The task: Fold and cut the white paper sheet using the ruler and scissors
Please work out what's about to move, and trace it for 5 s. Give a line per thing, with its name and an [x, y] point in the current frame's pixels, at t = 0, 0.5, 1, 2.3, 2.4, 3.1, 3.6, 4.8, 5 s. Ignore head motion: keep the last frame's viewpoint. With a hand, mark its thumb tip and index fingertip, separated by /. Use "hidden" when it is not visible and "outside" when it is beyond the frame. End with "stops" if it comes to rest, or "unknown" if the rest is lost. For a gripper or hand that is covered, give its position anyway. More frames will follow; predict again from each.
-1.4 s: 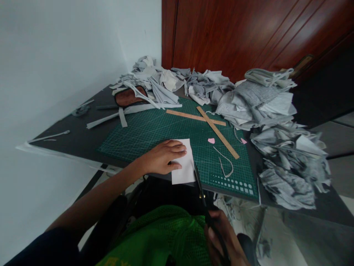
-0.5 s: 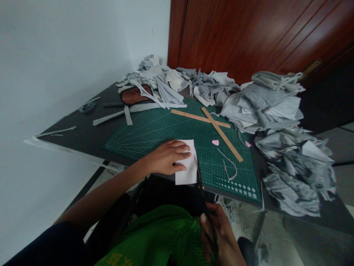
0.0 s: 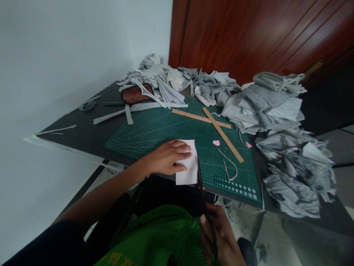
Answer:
large black scissors: [203, 198] [203, 197] [204, 195] [202, 190] [202, 190] [201, 189] [202, 188] [201, 183] [201, 182]
right hand: [202, 214]/[202, 207] [204, 215]/[202, 208] [209, 213]/[204, 209] [200, 201]/[200, 196] [200, 202]/[200, 197] [200, 202]/[199, 197] [202, 202]/[202, 198] [199, 191]/[201, 189] [199, 192]/[200, 190]

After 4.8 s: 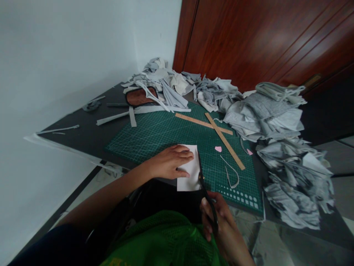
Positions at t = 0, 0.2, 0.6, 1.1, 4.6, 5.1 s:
large black scissors: [205, 190] [204, 189] [204, 189] [204, 189] [220, 215] [215, 211]
left hand: [189, 177]/[195, 164] [188, 178]/[195, 162] [189, 178]/[195, 162] [188, 178]/[196, 162] [190, 189]/[201, 164] [190, 188]/[201, 164]
right hand: [203, 199]/[204, 196] [203, 199]/[203, 197] [202, 199]/[202, 196] [203, 199]/[202, 198] [233, 243]/[221, 225] [220, 232]/[211, 215]

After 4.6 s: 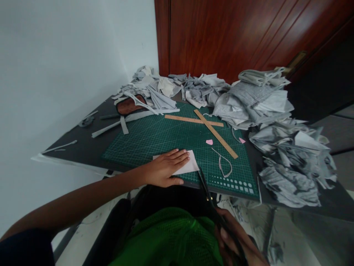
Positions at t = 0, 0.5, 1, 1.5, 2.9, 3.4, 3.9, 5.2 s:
large black scissors: [211, 204] [206, 200] [206, 198] [206, 198] [203, 190] stops
right hand: [221, 227]/[214, 213] [208, 218]/[205, 206] [209, 219]/[207, 208] [208, 218]/[206, 209] [204, 202]/[203, 195] stops

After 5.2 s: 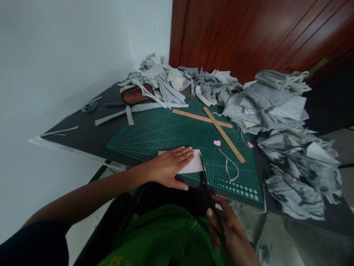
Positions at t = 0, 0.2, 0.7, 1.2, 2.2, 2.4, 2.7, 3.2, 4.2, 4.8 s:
large black scissors: [207, 190] [207, 190] [208, 190] [209, 186] [208, 184] stops
right hand: [209, 207]/[207, 196] [209, 208]/[207, 196] [213, 207]/[209, 199] [210, 200]/[210, 194] [212, 197]/[211, 192] [209, 197]/[209, 192] [207, 194]/[206, 190] stops

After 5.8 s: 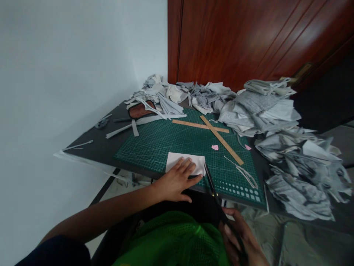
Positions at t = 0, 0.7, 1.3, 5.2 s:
large black scissors: [217, 202] [223, 201] [220, 202] [215, 215]
left hand: [191, 204]/[201, 177] [194, 203]/[190, 176] [189, 178]/[185, 167] [188, 188]/[188, 187]
right hand: [225, 222]/[221, 212] [231, 221]/[225, 212] [230, 222]/[224, 213] [226, 243]/[219, 232]

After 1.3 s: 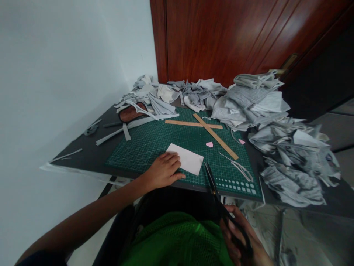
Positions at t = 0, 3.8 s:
white paper sheet: [184, 159] [184, 166]
large black scissors: [217, 199] [213, 213]
left hand: [185, 179]/[181, 167] [185, 189]/[185, 188]
right hand: [228, 219]/[222, 210] [225, 241]/[218, 230]

